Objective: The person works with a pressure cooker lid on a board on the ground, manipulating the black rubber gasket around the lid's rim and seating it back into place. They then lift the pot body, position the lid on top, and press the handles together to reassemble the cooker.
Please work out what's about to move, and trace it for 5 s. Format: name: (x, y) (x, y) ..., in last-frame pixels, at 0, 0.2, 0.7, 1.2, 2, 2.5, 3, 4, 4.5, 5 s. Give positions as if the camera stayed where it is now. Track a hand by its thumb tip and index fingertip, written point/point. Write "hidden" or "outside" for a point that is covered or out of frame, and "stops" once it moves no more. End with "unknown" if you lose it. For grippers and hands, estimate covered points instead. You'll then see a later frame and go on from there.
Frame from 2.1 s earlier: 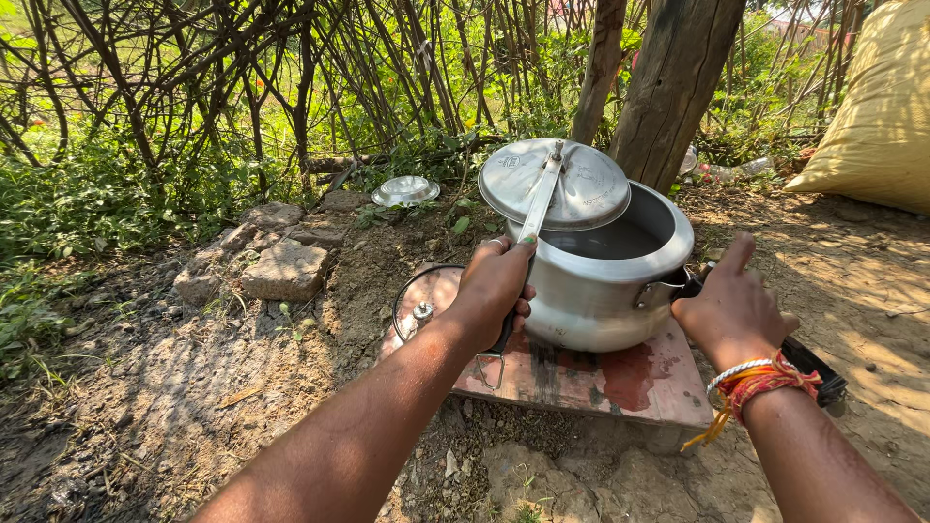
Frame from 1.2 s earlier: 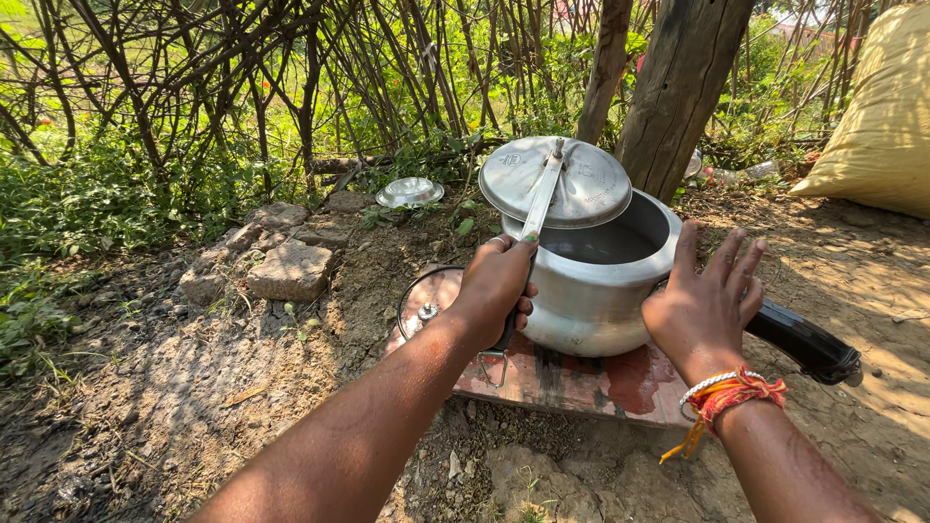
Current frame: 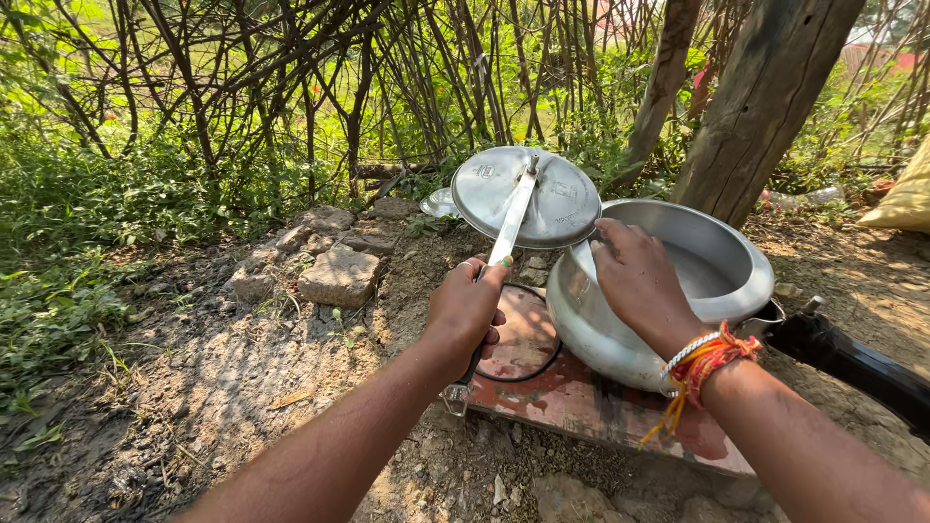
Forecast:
pressure cooker lid with long handle: (525, 198) (503, 189) (480, 178) (457, 208) (438, 221) (426, 242) (434, 265) (427, 281) (442, 284) (448, 284)
small metal pressure weight: (482, 330) (482, 330) (482, 330) (482, 330) (482, 330) (482, 330) (478, 323) (479, 277) (451, 282) (457, 287)
left hand: (501, 269)/(490, 267) (486, 271)/(479, 273) (467, 270)/(456, 293) (432, 291)/(424, 286) (414, 281)/(412, 297) (409, 293)/(407, 313) (412, 315)/(414, 331) (406, 331)/(404, 348) (422, 337)/(414, 346) (420, 338)/(416, 350)
right hand: (597, 247)/(600, 224) (559, 239)/(576, 218) (461, 231)/(522, 222) (433, 263)/(460, 244) (460, 255)/(456, 268) (491, 310)/(487, 303) (487, 343)/(488, 325) (505, 264)/(499, 276) (460, 294)/(465, 280) (486, 284)/(484, 283)

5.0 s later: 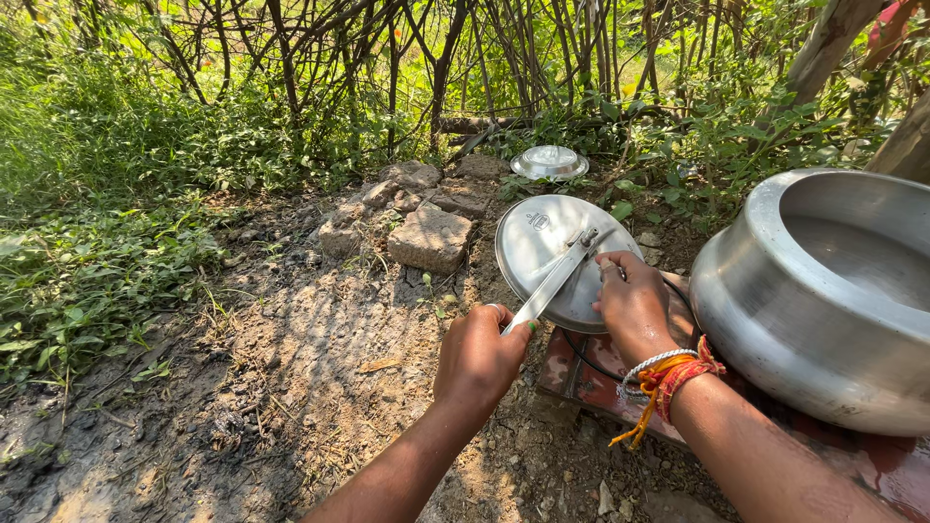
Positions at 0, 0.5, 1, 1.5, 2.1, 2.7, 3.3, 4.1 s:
pressure cooker lid with long handle: (562, 261) (560, 257) (564, 266) (574, 256) (574, 266) (625, 260) (559, 283) (548, 278)
small metal pressure weight: (591, 268) (597, 276) (585, 271) (602, 246) (610, 242) (580, 246) (603, 251) (599, 226)
left hand: (526, 324)/(518, 337) (524, 321)/(514, 336) (527, 333)/(517, 336) (540, 325)/(526, 329) (524, 336)/(511, 339) (556, 277)/(528, 259) (564, 301)/(504, 280) (557, 303)/(557, 311)
right hand: (601, 263)/(595, 261) (568, 273)/(574, 277) (561, 278)/(566, 265) (598, 258)/(604, 236) (590, 244)/(602, 237) (551, 245)/(562, 238) (583, 257)/(589, 235) (579, 239)/(588, 223)

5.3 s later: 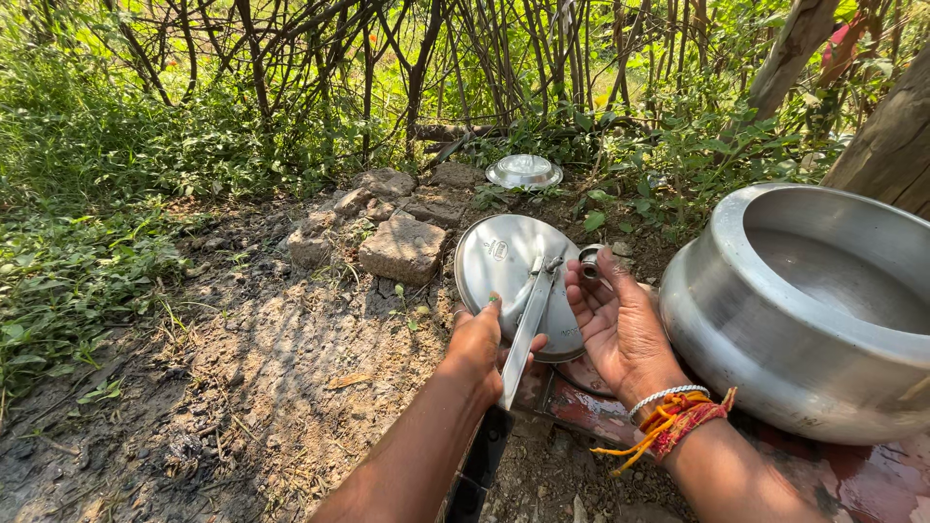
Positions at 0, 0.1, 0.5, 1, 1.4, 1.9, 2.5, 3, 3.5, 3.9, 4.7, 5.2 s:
pressure cooker lid with long handle: (523, 285) (521, 278) (526, 265) (516, 223) (514, 217) (539, 190) (583, 183) (581, 193) (600, 219) (588, 228) (572, 248) (560, 260)
small metal pressure weight: (591, 261) (595, 262) (591, 274) (574, 369) (565, 355) (556, 340) (558, 316) (555, 317) (569, 319) (566, 342) (632, 292) (607, 262)
left hand: (494, 295)/(496, 301) (492, 299)/(491, 301) (496, 284)/(487, 287) (488, 254)/(466, 266) (505, 249)/(488, 250) (546, 317)/(545, 354) (530, 364)/(507, 382) (503, 293)/(526, 311) (522, 307)/(536, 297) (513, 277)/(511, 277) (501, 265)/(490, 263) (496, 271)/(498, 273)
right hand: (605, 254)/(596, 264) (617, 253)/(591, 262) (607, 266)/(602, 264) (554, 297)/(529, 325) (531, 363)/(519, 345) (530, 316)/(521, 298) (523, 291)/(525, 279) (525, 283)/(525, 271) (550, 277)/(546, 273) (542, 300)/(532, 291) (615, 289)/(629, 272) (592, 259)/(590, 236)

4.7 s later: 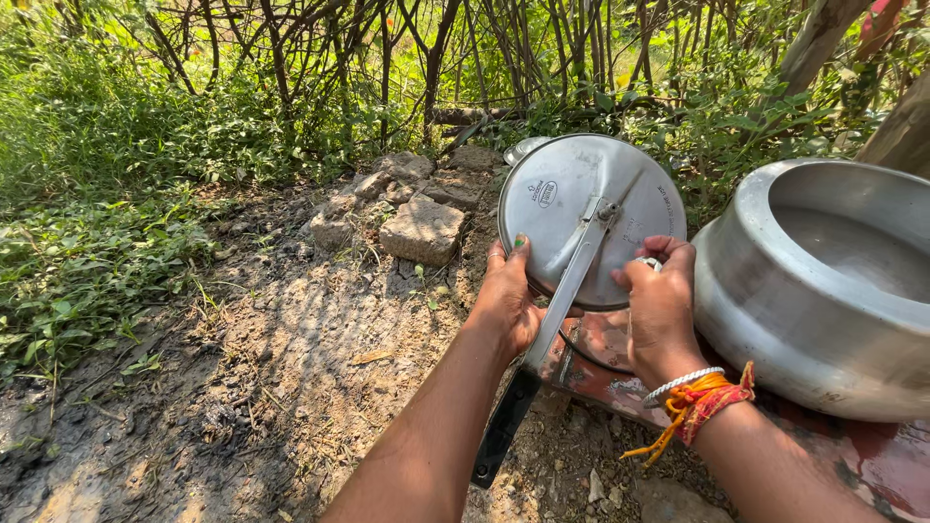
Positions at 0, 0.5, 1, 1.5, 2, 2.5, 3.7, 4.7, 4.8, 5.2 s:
pressure cooker lid with long handle: (590, 222) (578, 235) (566, 247) (564, 248) (569, 262) (570, 257) (561, 288) (570, 305) stops
small metal pressure weight: (650, 264) (625, 235) (619, 221) (609, 225) (606, 233) (601, 235) (597, 246) (592, 251) (592, 249) (579, 254)
left hand: (520, 239)/(509, 239) (515, 245)/(517, 248) (513, 259)/(508, 264) (496, 246)/(508, 258) (501, 245)/(511, 253) (498, 248)/(511, 257) (500, 272)/(498, 300) (509, 304)/(511, 312) (509, 304)/(515, 311) (512, 301)/(525, 308)
right hand: (632, 261)/(647, 245) (610, 232)/(609, 209) (589, 228)/(612, 201) (580, 234)/(600, 209) (582, 244)/(604, 216) (604, 217)/(603, 221) (578, 240)/(589, 242) (573, 239)/(588, 246) (574, 238)/(588, 245) (564, 248)/(579, 249)

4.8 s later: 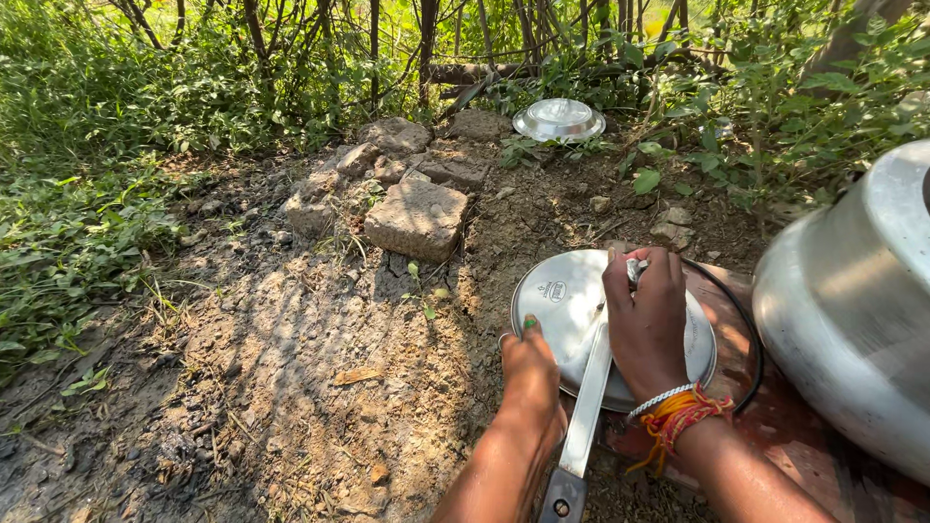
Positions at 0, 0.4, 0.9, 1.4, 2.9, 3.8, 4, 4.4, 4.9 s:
small metal pressure weight: (635, 270) (617, 275) stops
left hand: (523, 328)/(529, 333) (527, 326)/(542, 330) (525, 323)/(548, 327) (524, 320)/(543, 325) stops
right hand: (612, 256)/(629, 263) (597, 266)/(616, 267) (584, 294)/(629, 243) (598, 303)/(639, 259) (594, 297)/(647, 256) (600, 294)/(625, 259) (602, 293)/(626, 260) (600, 288)/(625, 257) (597, 297)/(625, 261)

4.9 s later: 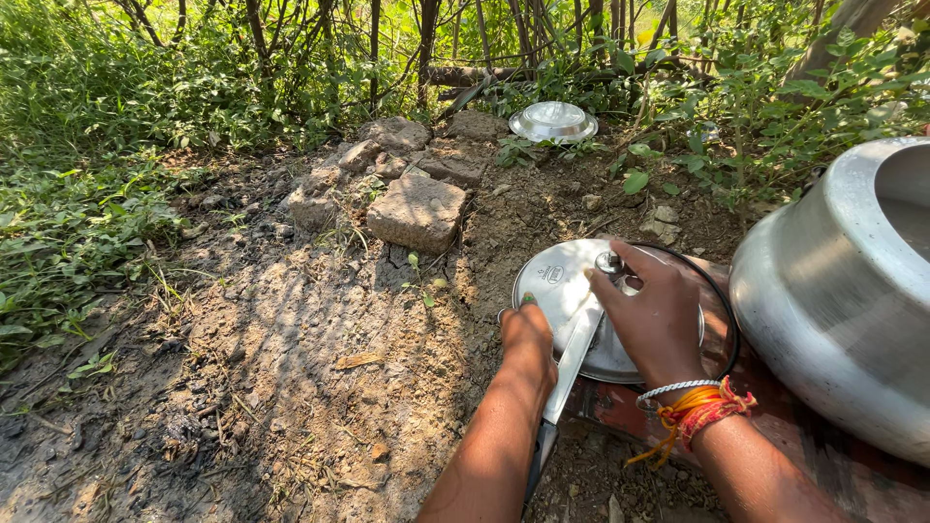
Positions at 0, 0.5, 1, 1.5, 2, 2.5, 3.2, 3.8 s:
pressure cooker lid with long handle: (596, 309) (597, 307) (590, 310) (590, 283) (607, 289) (622, 287) (629, 291) (657, 300)
small metal pressure weight: (609, 263) (606, 262) (603, 261) (593, 242) (617, 256) (631, 261) (632, 265) (647, 273)
left hand: (524, 300)/(536, 307) (523, 298)/(533, 309) (511, 292)/(523, 305) (495, 277)/(520, 280) (491, 279)/(521, 272) (505, 298)/(502, 292) (547, 316)/(549, 313) (523, 291)/(538, 291)
right hand: (591, 279)/(617, 247) (615, 273)/(647, 262) (608, 291)/(629, 261) (624, 286)/(687, 252) (692, 273)/(724, 271) (743, 257)/(712, 306) (753, 259)/(733, 320) (787, 260)/(753, 300)

